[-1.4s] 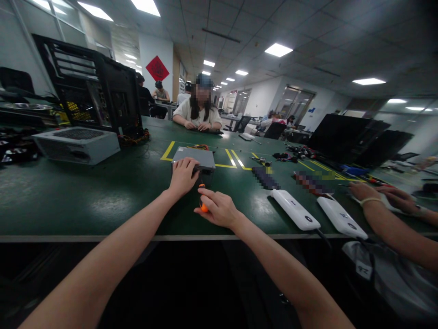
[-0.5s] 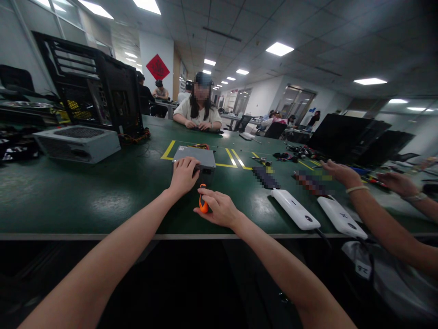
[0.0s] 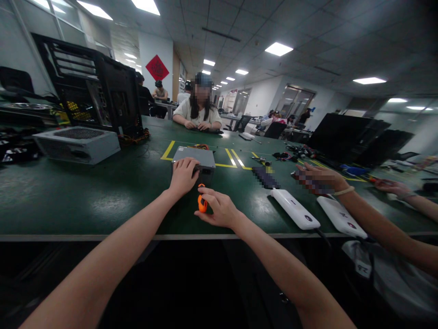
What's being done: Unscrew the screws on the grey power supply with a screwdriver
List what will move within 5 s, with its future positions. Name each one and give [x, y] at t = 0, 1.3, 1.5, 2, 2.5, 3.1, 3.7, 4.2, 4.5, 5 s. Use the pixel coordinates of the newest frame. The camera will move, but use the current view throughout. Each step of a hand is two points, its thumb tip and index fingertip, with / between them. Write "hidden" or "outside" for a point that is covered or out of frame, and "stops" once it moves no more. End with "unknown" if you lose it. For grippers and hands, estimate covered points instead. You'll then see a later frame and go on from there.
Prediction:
orange and black screwdriver: [203, 196] [204, 196] [202, 195] [201, 195] [200, 196] [202, 196] [206, 182] [206, 183] [207, 184] [208, 186]
right hand: [196, 213]/[199, 199] [195, 216]/[199, 200] [197, 214]/[194, 198] [196, 214]/[194, 198] [194, 216]/[194, 203] [195, 215]/[197, 199] [199, 193]/[197, 183] [200, 188]/[205, 185] [208, 192]/[205, 184] [205, 191]/[208, 186]

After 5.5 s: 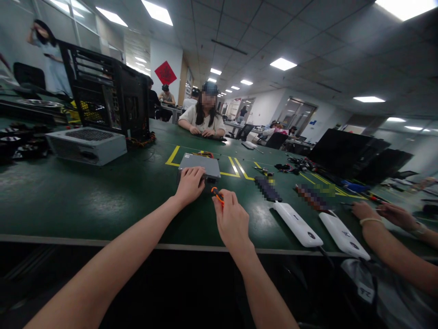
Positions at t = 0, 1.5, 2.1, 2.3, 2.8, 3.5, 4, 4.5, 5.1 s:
right hand: [214, 199]/[216, 195] [215, 192]/[214, 186] [213, 198]/[209, 187] [215, 193]/[218, 185] [215, 197]/[214, 188] [215, 198]/[215, 190] [213, 203]/[212, 194] [208, 203]/[209, 196] [205, 209]/[202, 203]

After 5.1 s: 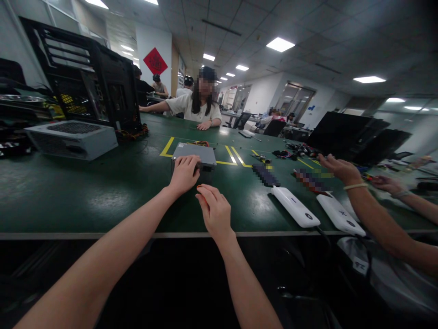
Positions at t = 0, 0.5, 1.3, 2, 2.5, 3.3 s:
orange and black screwdriver: [212, 186] [214, 186] [209, 186] [203, 190] stops
right hand: [200, 195]/[197, 190] [216, 193]/[212, 189] [205, 197]/[198, 188] [197, 201]/[201, 191] [197, 202]/[199, 191] [198, 202]/[195, 189]

